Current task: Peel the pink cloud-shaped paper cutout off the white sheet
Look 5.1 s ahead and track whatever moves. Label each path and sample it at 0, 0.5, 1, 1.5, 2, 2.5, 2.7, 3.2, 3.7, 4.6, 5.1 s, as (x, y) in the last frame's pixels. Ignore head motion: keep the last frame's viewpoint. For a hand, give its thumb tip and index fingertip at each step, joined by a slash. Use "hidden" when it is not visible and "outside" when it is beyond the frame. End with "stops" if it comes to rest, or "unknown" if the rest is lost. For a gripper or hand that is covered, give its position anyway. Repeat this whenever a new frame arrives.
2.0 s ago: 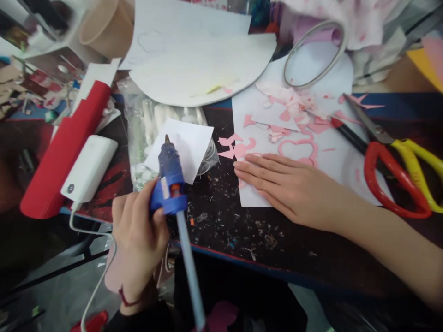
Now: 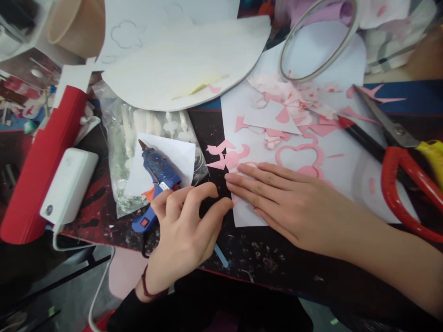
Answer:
left hand: (217, 206)/(230, 204) (216, 206)/(229, 204) (216, 207)/(229, 204) (213, 207)/(222, 209) (222, 206)/(230, 215) (224, 205)/(233, 211) (225, 204)/(235, 209) (223, 205)/(234, 214) (224, 208)/(233, 221) (226, 212)/(239, 223) (225, 211)/(236, 223)

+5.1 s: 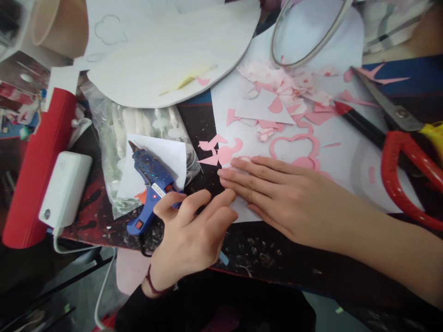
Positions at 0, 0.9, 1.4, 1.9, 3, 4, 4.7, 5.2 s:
left hand: (218, 208)/(230, 220) (217, 210)/(229, 215) (214, 210)/(228, 215) (211, 213)/(225, 208) (210, 212)/(221, 208) (205, 208)/(215, 200) (214, 205)/(227, 185) (209, 206)/(226, 188)
right hand: (249, 203)/(224, 183) (249, 203)/(223, 183) (249, 202)/(224, 182) (248, 202)/(221, 182) (248, 203)/(221, 183) (262, 202)/(232, 190) (260, 202)/(230, 185) (264, 200)/(231, 191)

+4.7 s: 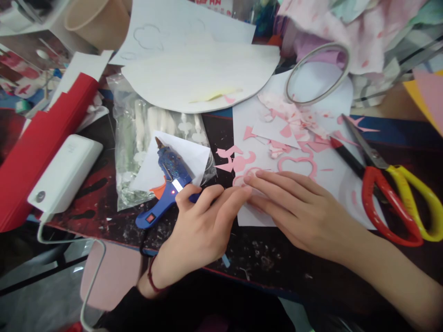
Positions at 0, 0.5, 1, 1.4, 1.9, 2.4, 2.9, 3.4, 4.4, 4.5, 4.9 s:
pink cloud-shaped paper cutout: (245, 183) (245, 183) (245, 183) (245, 183) (245, 183) (245, 183) (249, 184) (254, 192) hidden hidden hidden
left hand: (227, 206)/(245, 189) (224, 207)/(244, 192) (219, 209)/(244, 194) (224, 213)/(240, 203) (223, 217)/(242, 206) (219, 218)/(244, 205) (207, 221)/(207, 222) (180, 213)/(188, 203) unknown
right hand: (269, 208)/(246, 190) (274, 207)/(245, 195) (272, 208)/(246, 199) (270, 208)/(251, 195) (270, 205)/(251, 193) (272, 205)/(249, 194) (248, 195)/(244, 171) (260, 212)/(271, 180) unknown

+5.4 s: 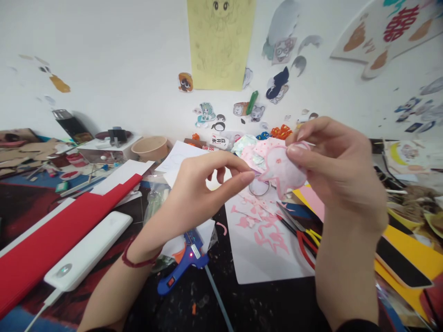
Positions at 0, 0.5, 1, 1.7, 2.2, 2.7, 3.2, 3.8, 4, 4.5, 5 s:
pink cloud-shaped paper cutout: (283, 169) (280, 169) (288, 163) (278, 171) (276, 169) (275, 168) (276, 168) (275, 167) (274, 168) (274, 159) (267, 153)
left hand: (254, 173)/(251, 180) (252, 179)/(253, 187) (239, 170)/(237, 183) (259, 179)/(254, 191) (261, 182)/(258, 171) (255, 179)/(251, 173) (256, 180)/(251, 173) (257, 181)/(252, 174) (257, 180)/(252, 173) (251, 171)/(246, 180) (247, 162)/(244, 177)
right hand: (282, 154)/(299, 143) (279, 155)/(296, 142) (287, 152)/(308, 138) (276, 157)/(291, 143) (278, 153)/(293, 141) (277, 153)/(294, 140) (279, 152)/(296, 140) (277, 151)/(294, 140) (275, 151)/(292, 141) (268, 160)/(276, 134) (260, 168)/(266, 171)

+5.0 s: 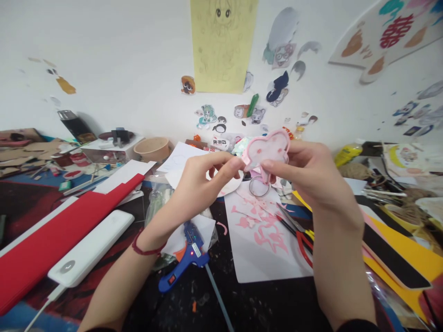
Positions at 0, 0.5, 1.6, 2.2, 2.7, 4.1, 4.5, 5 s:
pink cloud-shaped paper cutout: (267, 153) (248, 148) (264, 137) (263, 137) (274, 129) (244, 139) stops
left hand: (248, 161)/(245, 176) (237, 154)/(231, 162) (238, 167)/(244, 170) (235, 166)/(241, 173) (236, 165)/(230, 176) (224, 148)/(223, 160) stops
right hand: (260, 167)/(266, 170) (241, 174)/(240, 170) (242, 166)/(253, 174) (242, 162)/(251, 171) (253, 156)/(257, 166) (233, 179)/(240, 180) (234, 176)/(241, 180) (234, 177)/(242, 184)

